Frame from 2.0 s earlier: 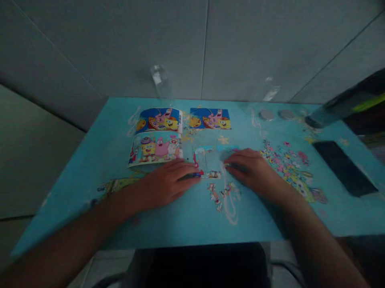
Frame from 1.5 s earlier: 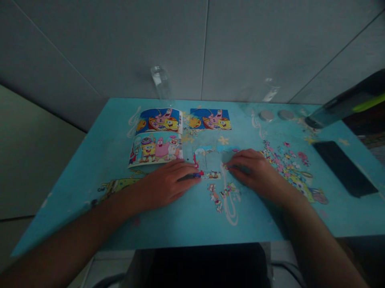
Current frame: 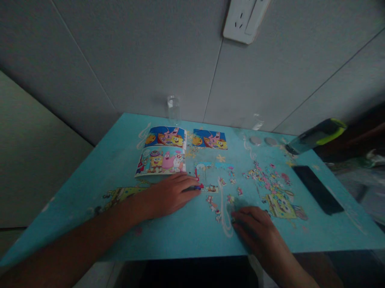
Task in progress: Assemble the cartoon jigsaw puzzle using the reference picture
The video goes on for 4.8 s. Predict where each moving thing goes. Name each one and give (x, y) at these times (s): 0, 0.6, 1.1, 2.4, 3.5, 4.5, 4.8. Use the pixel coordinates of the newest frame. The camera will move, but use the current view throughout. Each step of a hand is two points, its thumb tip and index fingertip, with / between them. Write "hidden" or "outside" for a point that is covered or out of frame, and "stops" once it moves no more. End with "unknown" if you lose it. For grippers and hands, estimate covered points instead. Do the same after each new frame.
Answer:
small jigsaw piece, white and brown: (233, 219) (230, 216) (232, 218) (220, 189) stops
right hand: (240, 226)/(232, 217) (238, 224)/(229, 216) (235, 222)/(232, 217) (225, 192)/(221, 188) (237, 170)/(236, 170) (243, 171)/(238, 171) (231, 179)/(227, 179)

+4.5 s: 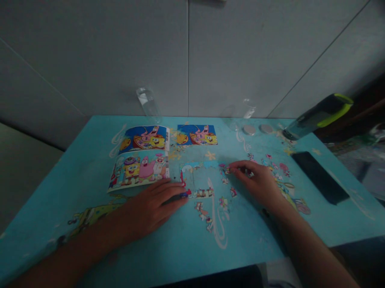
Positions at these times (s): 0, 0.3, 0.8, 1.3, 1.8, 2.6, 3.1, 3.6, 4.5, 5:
small jigsaw piece, yellowish: (224, 202) (224, 202) (224, 202) (223, 202) (223, 201) (221, 196) (221, 196) (221, 196) (223, 192) (221, 191)
small jigsaw piece, multicoloured: (226, 181) (215, 180) (216, 179) (215, 178) (215, 178) (214, 178) (216, 182) (217, 182) (217, 182) hidden
right hand: (235, 169)/(230, 168) (222, 179)/(218, 179) (223, 176)/(218, 175) (225, 210)/(224, 202) (224, 207)/(224, 202) (218, 182)/(219, 177) (226, 183)/(219, 176) (225, 187)/(219, 185) (229, 194)/(221, 191) (223, 195)/(223, 190)

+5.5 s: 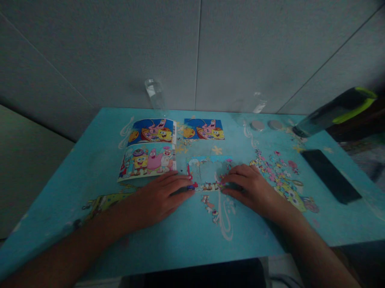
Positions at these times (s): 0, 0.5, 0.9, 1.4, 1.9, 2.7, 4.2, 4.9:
right hand: (226, 191)/(222, 183) (237, 179)/(229, 174) (234, 179)/(226, 176) (240, 175)/(232, 170) (243, 169)/(235, 164) (241, 171)/(235, 167) (250, 168)/(246, 167) (241, 170)/(236, 165)

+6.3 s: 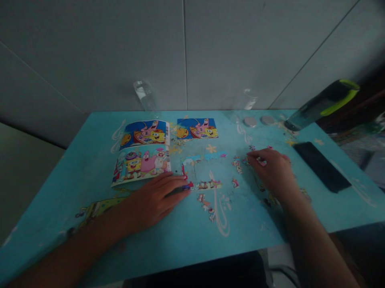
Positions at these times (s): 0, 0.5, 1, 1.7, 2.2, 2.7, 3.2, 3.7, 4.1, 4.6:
small jigsaw piece, pink and white: hidden hidden (230, 168) (231, 170) (221, 181) (222, 181) stops
right hand: (252, 158)/(248, 156) (238, 166)/(236, 165) (237, 168)/(230, 165) (236, 170)/(231, 168) (226, 181)/(218, 180) (226, 184)/(220, 182) (227, 184)/(224, 183) (224, 183)/(225, 185) (227, 179)/(222, 180) (231, 188)/(228, 183)

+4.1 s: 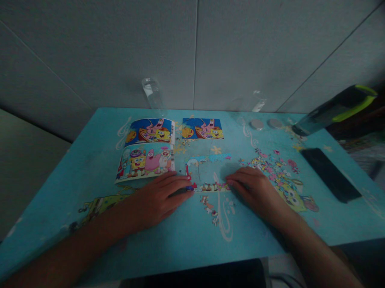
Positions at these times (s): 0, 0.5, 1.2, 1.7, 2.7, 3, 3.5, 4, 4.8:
right hand: (232, 182)/(227, 183) (236, 191)/(233, 187) (229, 194)/(224, 192) (221, 217)/(218, 212) (257, 163)/(253, 164) (246, 165)/(240, 159) (246, 166)/(239, 163) (252, 162)/(245, 158) (249, 165)/(244, 164)

